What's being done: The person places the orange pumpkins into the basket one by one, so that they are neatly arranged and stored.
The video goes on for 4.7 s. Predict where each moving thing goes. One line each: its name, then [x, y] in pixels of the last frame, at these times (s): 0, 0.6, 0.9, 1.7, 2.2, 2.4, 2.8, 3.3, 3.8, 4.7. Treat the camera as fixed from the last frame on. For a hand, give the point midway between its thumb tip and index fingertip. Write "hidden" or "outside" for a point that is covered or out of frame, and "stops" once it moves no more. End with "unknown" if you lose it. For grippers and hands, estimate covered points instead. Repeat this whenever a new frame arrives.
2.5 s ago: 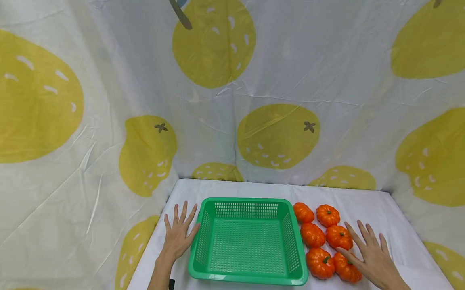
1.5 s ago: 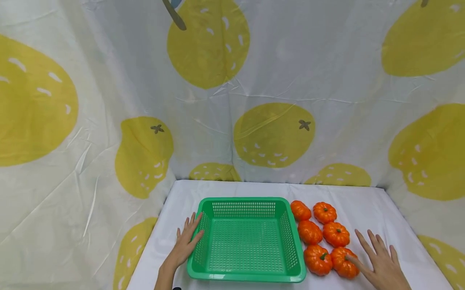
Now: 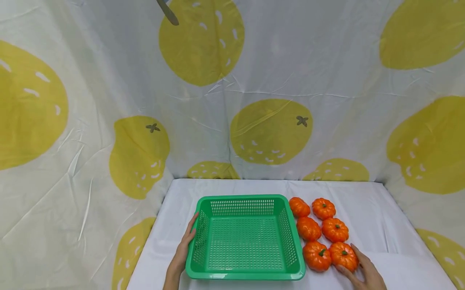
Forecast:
small orange pumpkin: [344, 257] [335, 234] [317, 220] [284, 205] [257, 204] [247, 207] [229, 213] [222, 221] [222, 227] [218, 223]
right hand: [351, 255] [343, 235] [326, 219] [291, 204] [264, 203] [253, 205] [236, 211] [228, 220] [227, 225] [225, 221]

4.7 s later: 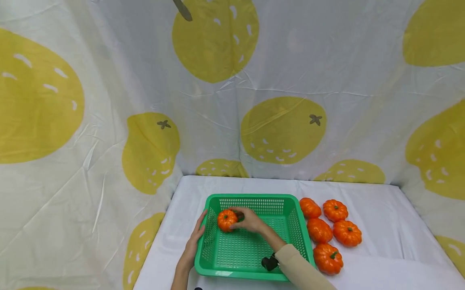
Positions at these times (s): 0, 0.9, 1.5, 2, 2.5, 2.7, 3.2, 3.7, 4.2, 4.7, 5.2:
small orange pumpkin: [347, 233] [347, 233] [347, 233] [347, 233] [347, 233] [347, 233] [348, 233] [348, 234] [351, 239] [353, 239] [333, 213]
right hand: [234, 219] [234, 219] [256, 205] [329, 202] [362, 220] [363, 226] [357, 233] [359, 235] [362, 240] [364, 240] [343, 216]

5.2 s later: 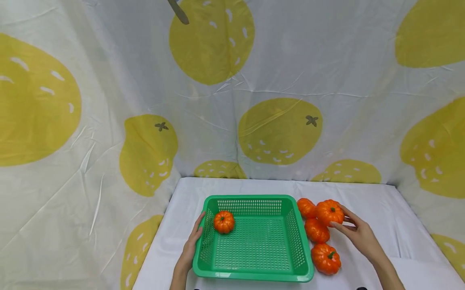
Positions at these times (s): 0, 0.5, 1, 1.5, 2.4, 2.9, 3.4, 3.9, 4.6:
small orange pumpkin: [329, 213] [301, 200] [278, 196] [260, 201] [249, 217] [251, 222] [251, 223] [245, 223] [246, 223]
right hand: [340, 215] [311, 200] [289, 195] [270, 200] [257, 215] [258, 222] [260, 222] [253, 222] [265, 212]

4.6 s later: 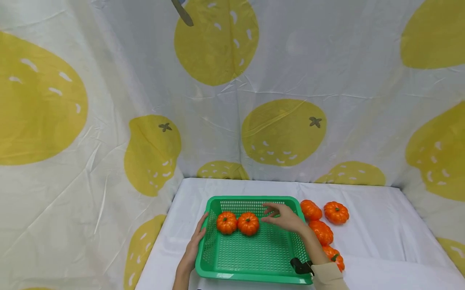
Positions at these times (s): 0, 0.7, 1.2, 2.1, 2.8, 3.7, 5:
small orange pumpkin: [336, 213] [336, 213] [336, 213] [336, 213] [341, 221] [335, 215] [295, 198]
right hand: [268, 213] [332, 206] [355, 212] [345, 211] [349, 220] [344, 215] [303, 197]

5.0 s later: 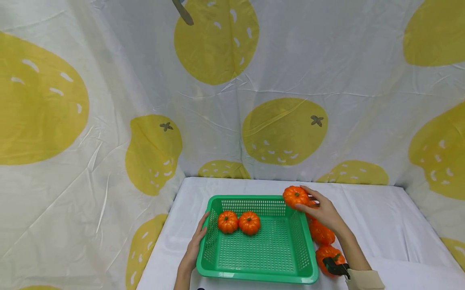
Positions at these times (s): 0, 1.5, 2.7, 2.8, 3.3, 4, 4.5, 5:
small orange pumpkin: [296, 197] [270, 217] [272, 223] stops
right hand: [305, 196] [276, 216] [281, 224] [281, 224] [280, 212] [327, 221] [341, 250] [338, 260]

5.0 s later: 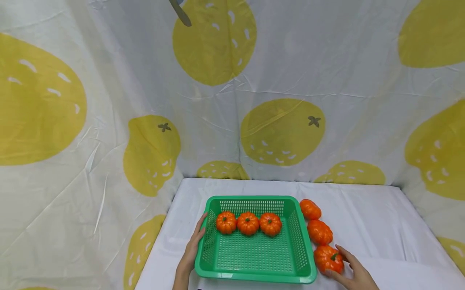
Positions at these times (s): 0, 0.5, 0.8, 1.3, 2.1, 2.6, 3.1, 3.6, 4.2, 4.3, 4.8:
orange pumpkin with green stem: [328, 260] [329, 261] [334, 263] [341, 265] [351, 266] [333, 235] [293, 221] [263, 229] [237, 237] [235, 239] [229, 245]
right hand: [336, 260] [337, 260] [341, 263] [348, 268] [360, 266] [342, 232] [299, 219] [265, 226] [242, 235] [239, 237] [233, 244]

